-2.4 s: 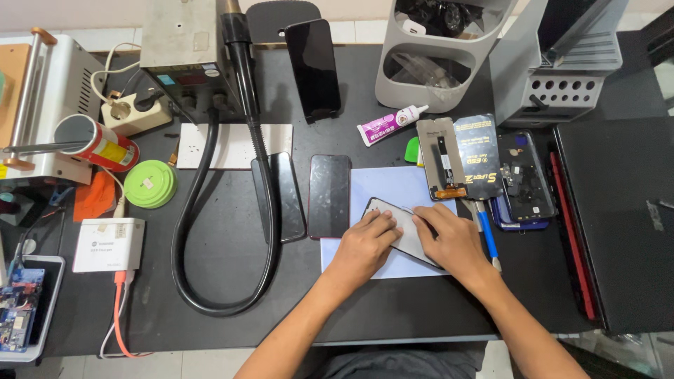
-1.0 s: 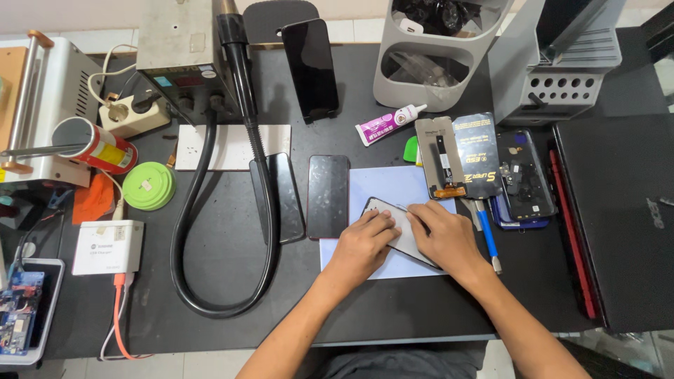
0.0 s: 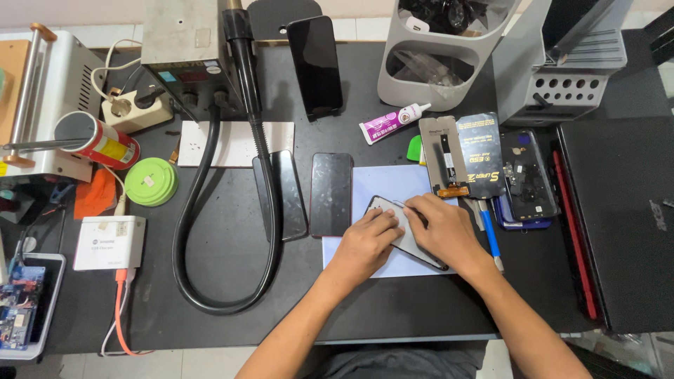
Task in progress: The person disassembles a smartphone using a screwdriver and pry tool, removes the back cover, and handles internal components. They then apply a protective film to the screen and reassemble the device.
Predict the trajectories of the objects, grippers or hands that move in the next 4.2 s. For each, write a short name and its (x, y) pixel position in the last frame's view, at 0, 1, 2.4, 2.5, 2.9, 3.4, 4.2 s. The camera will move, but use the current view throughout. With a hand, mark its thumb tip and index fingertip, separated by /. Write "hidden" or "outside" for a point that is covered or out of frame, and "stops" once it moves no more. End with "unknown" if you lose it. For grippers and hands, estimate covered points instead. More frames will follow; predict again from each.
curved metal tweezers: (416, 213) (415, 213) (415, 214) (411, 209) (394, 193) (397, 190) (420, 203)
right hand: (407, 210)/(408, 207) (404, 210)/(406, 208) (406, 211)/(407, 208) (404, 210)/(405, 206) (384, 198)/(390, 194) (384, 192)/(392, 191) (405, 211)/(407, 209)

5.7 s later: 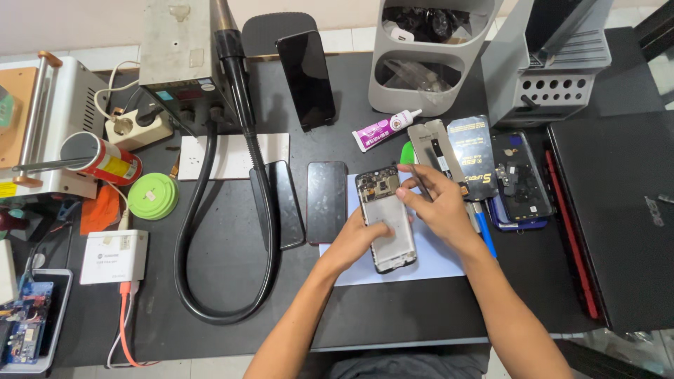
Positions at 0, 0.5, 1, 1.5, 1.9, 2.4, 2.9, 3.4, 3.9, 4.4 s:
smartphone mid-frame with grey plate: (385, 219) (381, 225) (383, 228) (384, 230) (381, 225) (377, 220) (377, 220) (392, 218) (399, 205) (393, 193)
curved metal tweezers: (421, 184) (419, 194) (412, 187) (417, 186) (423, 188) (554, 151) (504, 173) (435, 175) (436, 190) (442, 182)
small phone motherboard: (377, 184) (383, 189) (386, 194) (388, 195) (386, 195) (516, 161) stops
left hand: (387, 232)/(400, 208) (380, 228)/(394, 203) (385, 225)/(394, 202) (386, 227)/(396, 205) (381, 224)/(392, 198) (377, 219)/(390, 201) (368, 196)/(398, 205) (395, 225)/(401, 196) (401, 237)/(414, 190) (377, 205)/(340, 158)
right hand: (400, 195)/(398, 169) (400, 198)/(400, 179) (395, 196)/(398, 190) (398, 196)/(402, 194) (401, 196)/(407, 187) (524, 152)/(539, 159) (483, 160)/(489, 162) (445, 182)/(428, 183) (429, 202)/(426, 190) (428, 195)/(426, 190)

